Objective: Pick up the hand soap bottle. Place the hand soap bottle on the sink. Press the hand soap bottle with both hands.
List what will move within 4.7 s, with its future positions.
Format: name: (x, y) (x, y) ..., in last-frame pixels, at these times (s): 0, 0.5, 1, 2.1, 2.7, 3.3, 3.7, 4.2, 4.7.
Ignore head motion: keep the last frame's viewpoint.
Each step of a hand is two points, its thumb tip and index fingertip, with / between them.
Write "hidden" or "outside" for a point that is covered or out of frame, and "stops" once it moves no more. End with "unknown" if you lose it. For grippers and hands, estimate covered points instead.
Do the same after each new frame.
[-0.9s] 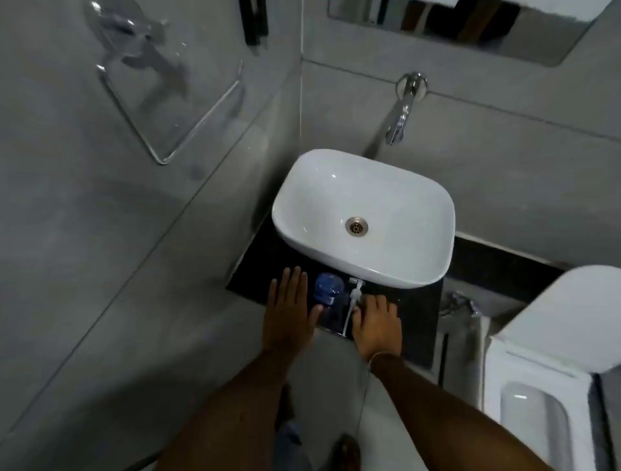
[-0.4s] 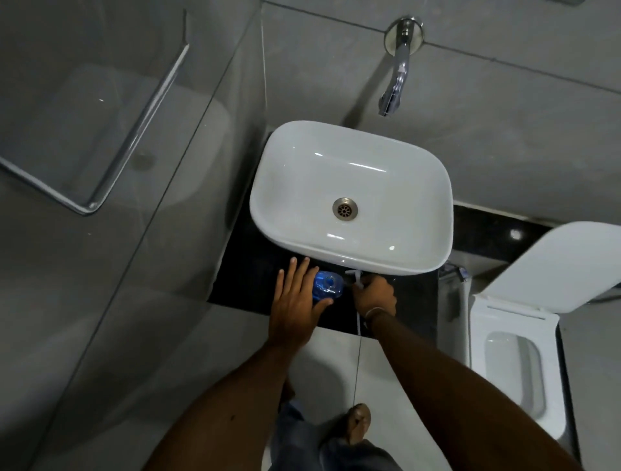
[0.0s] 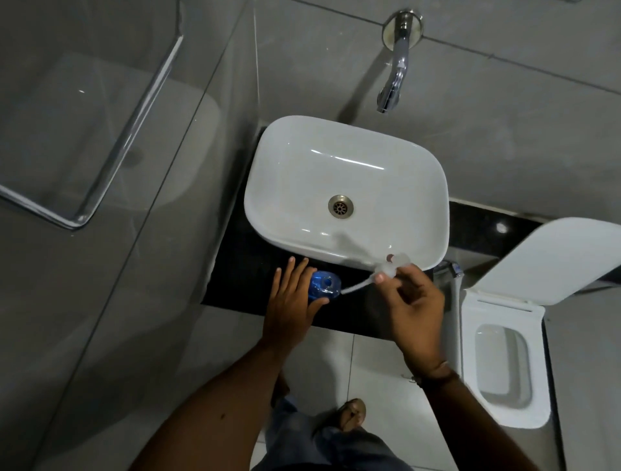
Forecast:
blue hand soap bottle: (324, 286) (323, 286) (320, 287) (323, 285) (323, 286) (321, 285) (320, 285) (323, 285) (286, 277)
white soap pump with tube: (386, 269) (346, 270) (328, 281) (333, 282) (332, 283) (330, 282) (330, 281) (330, 285) (288, 272)
left hand: (326, 295)/(311, 268) (326, 294)/(311, 267) (322, 291)/(310, 269) (322, 292)/(310, 269) (320, 290)/(309, 270) (324, 296)/(311, 269) (324, 294)/(310, 270) (325, 296)/(311, 271) (287, 284)/(272, 258)
right hand: (378, 277)/(381, 269) (340, 277)/(343, 264) (316, 292)/(329, 286) (318, 302)/(333, 273) (316, 297)/(330, 274) (329, 278)/(334, 281) (326, 279)/(332, 281) (347, 308)/(344, 278) (298, 291)/(299, 263)

